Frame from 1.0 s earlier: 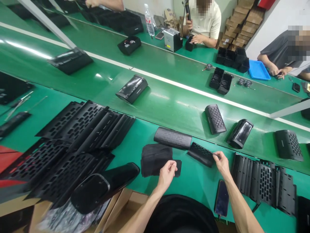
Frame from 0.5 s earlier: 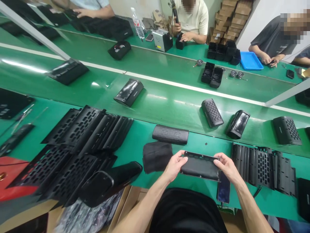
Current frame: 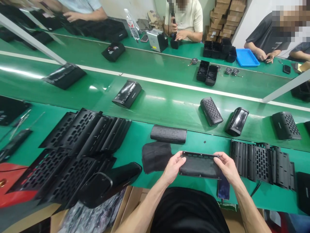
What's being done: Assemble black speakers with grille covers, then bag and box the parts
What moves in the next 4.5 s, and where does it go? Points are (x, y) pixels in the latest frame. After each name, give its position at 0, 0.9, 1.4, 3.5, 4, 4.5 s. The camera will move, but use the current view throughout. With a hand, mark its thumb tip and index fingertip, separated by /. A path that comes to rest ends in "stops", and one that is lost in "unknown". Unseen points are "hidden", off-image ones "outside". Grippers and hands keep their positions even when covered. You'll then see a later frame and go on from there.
black speaker body: (237, 122) (237, 122) (237, 122) (249, 122) (255, 150) (208, 157)
black slotted grille cover: (200, 165) (199, 164) (198, 164) hidden (190, 152) (190, 159)
black mesh cloth strip: (200, 167) (199, 165) (198, 165) hidden (190, 153) hidden
right hand: (214, 157)/(213, 156) (208, 154)/(206, 152) (209, 154)/(207, 153) (246, 118)/(248, 122) (291, 152)/(249, 130) (203, 150)/(217, 122)

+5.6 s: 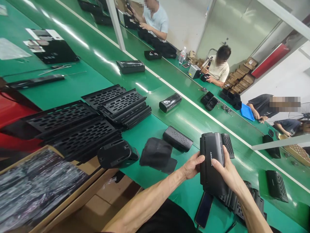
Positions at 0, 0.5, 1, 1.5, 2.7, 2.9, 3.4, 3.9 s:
black speaker body: (214, 163) (211, 162) (210, 158) (221, 165) (205, 164) (192, 169) (187, 181) (181, 181)
black slotted grille cover: (202, 162) (200, 162) (200, 158) (214, 170) (201, 180) (196, 183) (181, 192) (180, 182)
left hand: (204, 156)/(210, 152) (205, 154)/(210, 149) (206, 151)/(209, 145) (200, 150)/(201, 135) (181, 160)/(186, 148) (180, 182)/(188, 149) (168, 175)/(177, 151) (171, 162)/(173, 158)
right hand: (212, 157)/(223, 146) (210, 157)/(222, 145) (210, 159)/(221, 144) (218, 177)/(239, 164) (194, 181)/(208, 158) (194, 187)/(199, 160) (196, 200)/(208, 181) (199, 181)/(197, 180)

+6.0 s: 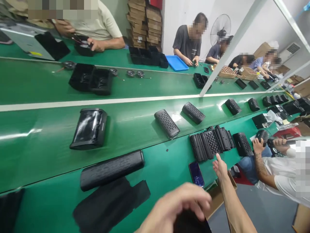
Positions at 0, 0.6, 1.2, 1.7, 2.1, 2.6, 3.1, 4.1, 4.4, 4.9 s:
black slotted grille cover: (211, 142) (213, 144) (215, 151) (169, 167) (168, 160) (163, 163) (163, 163) (167, 162) stops
black slotted grille cover: hidden hidden (217, 150) (169, 174) (169, 168) (165, 172) stops
black mesh cloth strip: (134, 195) hidden hidden hidden (137, 194) (138, 192) (136, 208) (168, 162) stops
right hand: (215, 152)/(217, 157) (214, 153)/(213, 156) (219, 163)/(223, 164) (178, 159)/(180, 158) (182, 157)/(184, 154) (151, 204)/(154, 200) (130, 206)/(138, 201) (176, 153)/(179, 153) (178, 152)/(181, 151) (177, 151)/(180, 150)

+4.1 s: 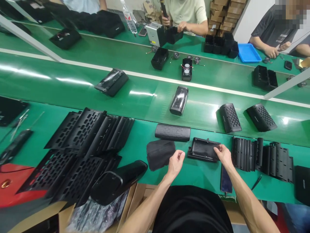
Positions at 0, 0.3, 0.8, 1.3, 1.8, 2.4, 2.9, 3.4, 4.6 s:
black slotted grille cover: (204, 150) (206, 150) (207, 150) (204, 153) (203, 157) (201, 157) (201, 155) (201, 154) (200, 152)
black mesh cloth strip: (204, 151) (204, 151) (206, 151) (204, 154) (203, 158) (201, 158) (201, 158) (201, 157) (200, 153)
left hand: (184, 153)/(184, 156) (191, 147)/(191, 148) (194, 145)/(192, 150) (191, 146)/(186, 151) (187, 157)/(185, 152) (184, 157)/(183, 153) (185, 155)/(184, 152) stops
right hand: (214, 147)/(216, 149) (216, 147)/(219, 148) (219, 146)/(220, 147) (218, 147)/(220, 148) (220, 153)/(221, 149) (218, 155)/(220, 148) (218, 153)/(221, 148) (218, 153)/(220, 147) (219, 147)/(218, 144)

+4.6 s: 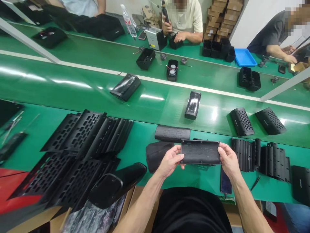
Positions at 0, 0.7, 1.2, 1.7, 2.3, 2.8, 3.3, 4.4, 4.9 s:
black speaker body: (193, 105) (193, 105) (193, 105) (198, 124) (210, 173) hidden outside hidden (259, 222)
black slotted grille cover: (201, 153) (200, 153) (191, 159) (167, 142) (184, 149) (190, 169) (188, 161) hidden hidden
black mesh cloth strip: (201, 153) (200, 154) (191, 159) (167, 143) (184, 149) hidden hidden hidden hidden
left hand: (186, 154)/(184, 152) (177, 148)/(183, 151) (186, 140)/(199, 150) (155, 133)/(177, 136) (171, 137)/(193, 140) (183, 159)/(201, 147) (185, 155)/(198, 145) (180, 162)/(180, 133) (188, 170)/(188, 131)
right hand: (218, 147)/(218, 145) (220, 145)/(218, 145) (201, 126)/(200, 128) unknown

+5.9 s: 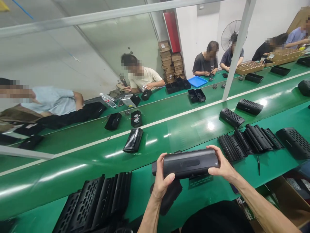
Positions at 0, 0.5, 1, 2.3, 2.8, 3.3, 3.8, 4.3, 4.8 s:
black speaker body: (190, 164) (189, 164) (188, 163) (191, 165) (194, 166) (194, 161) (190, 131) (197, 120) (194, 121)
black slotted grille cover: hidden hidden hidden (193, 175) (194, 168) (193, 160) (190, 130) (197, 119) (195, 120)
right hand: (209, 170)/(207, 147) (209, 172)/(206, 147) (209, 170)/(207, 147) (206, 160)/(206, 148) (207, 154)/(206, 148) (208, 156)/(207, 147) (200, 130)/(202, 130) (199, 121)/(203, 119) (175, 183)/(177, 182)

